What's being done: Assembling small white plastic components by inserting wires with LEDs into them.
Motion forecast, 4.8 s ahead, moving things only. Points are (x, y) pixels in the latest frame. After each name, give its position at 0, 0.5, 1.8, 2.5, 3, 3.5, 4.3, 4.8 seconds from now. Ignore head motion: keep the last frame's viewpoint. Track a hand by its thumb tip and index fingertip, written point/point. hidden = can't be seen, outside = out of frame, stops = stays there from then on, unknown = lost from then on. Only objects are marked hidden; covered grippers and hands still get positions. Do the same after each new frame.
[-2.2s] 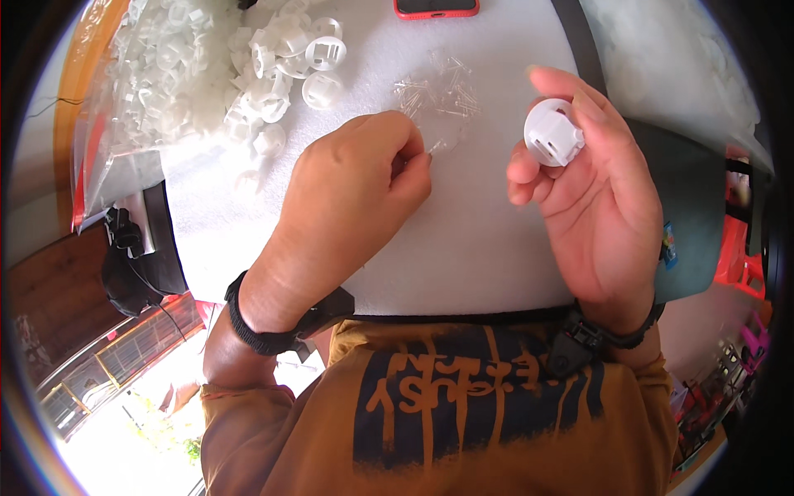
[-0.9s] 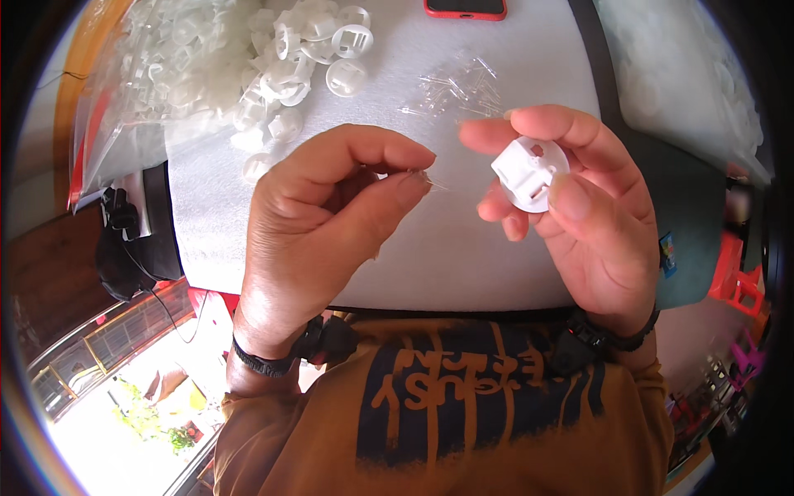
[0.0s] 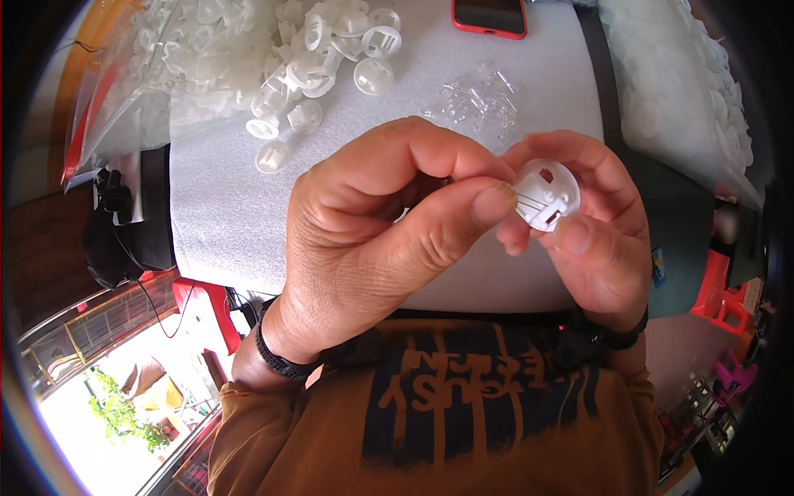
round white plastic housing: (546, 195) (545, 194) (546, 191) (542, 189) (538, 194) (515, 199) (496, 222) (618, 155)
clear LED with wire leads: (525, 200) (530, 208) (526, 209) (524, 205) (508, 209) (491, 216) (543, 181) (592, 147)
left hand: (504, 195)/(498, 183) (508, 202)/(488, 203) (488, 203)/(475, 222) (484, 208)/(472, 218) (470, 212)/(461, 225) (470, 230)/(468, 214) (440, 235)/(457, 223) (595, 160)/(552, 151)
right hand: (576, 220)/(524, 129) (594, 212)/(533, 135) (576, 242)/(563, 143) (573, 247)/(563, 150) (545, 239)/(549, 198) (530, 251)/(525, 170) (511, 266)/(502, 203) (613, 172)/(561, 134)

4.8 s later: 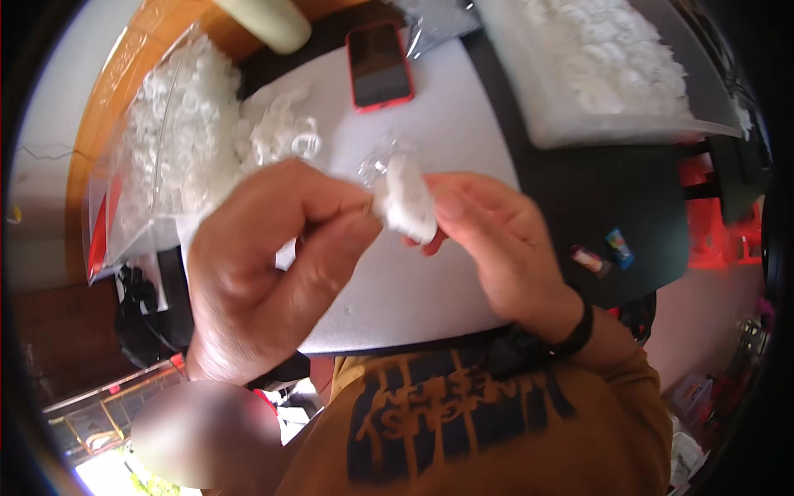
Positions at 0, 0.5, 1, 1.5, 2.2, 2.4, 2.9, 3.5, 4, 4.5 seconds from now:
round white plastic housing: (303, 175) (303, 175) (303, 175) (303, 175) (304, 162) (343, 212) (395, 247) (417, 230) (410, 239) (395, 241)
clear LED with wire leads: hidden hidden hidden hidden (349, 228) (349, 228) (349, 228) (348, 228) (367, 242) (378, 254)
left hand: (365, 220)/(354, 221) (386, 129)/(402, 102) (346, 219)/(347, 196) (363, 275)/(368, 253) (294, 182)/(295, 167) (318, 222)/(329, 210) (353, 254)/(359, 244) (334, 239)/(334, 229) (338, 258)/(341, 242) (340, 252)/(353, 236)
right hand: (446, 203)/(410, 188) (457, 166)/(417, 185) (476, 154)/(435, 166) (472, 158)/(430, 169) (461, 170)/(420, 180) (445, 183)/(409, 188) (413, 216)/(384, 225) (437, 192)/(397, 192) (434, 201)/(386, 202) (421, 227)/(384, 202)

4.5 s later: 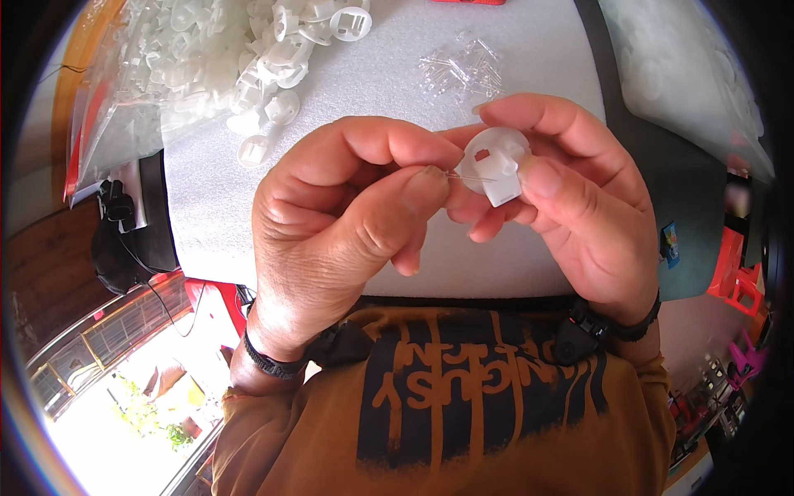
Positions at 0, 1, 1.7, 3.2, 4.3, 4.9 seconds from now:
round white plastic housing: (495, 165) (514, 156) (509, 162) (496, 166) (513, 179) (538, 121)
clear LED with wire leads: (462, 177) (491, 182) (486, 167) (473, 186) (476, 177) (513, 104)
left hand: (412, 163)/(436, 141) (457, 180)/(468, 169) (437, 178)/(445, 159) (446, 201)/(433, 164) (411, 405)/(408, 417) outside
right hand: (551, 155)/(486, 105) (554, 155)/(500, 102) (571, 160)/(510, 101) (527, 246)/(520, 142) (528, 237)/(517, 126) (571, 142)/(535, 62)

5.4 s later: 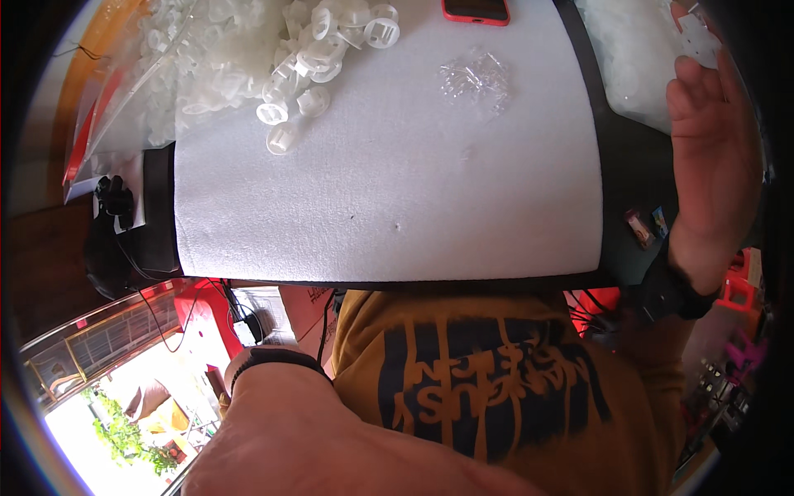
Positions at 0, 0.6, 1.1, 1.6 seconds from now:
left hand: outside outside outside/(176, 478) (406, 173)/(415, 144)

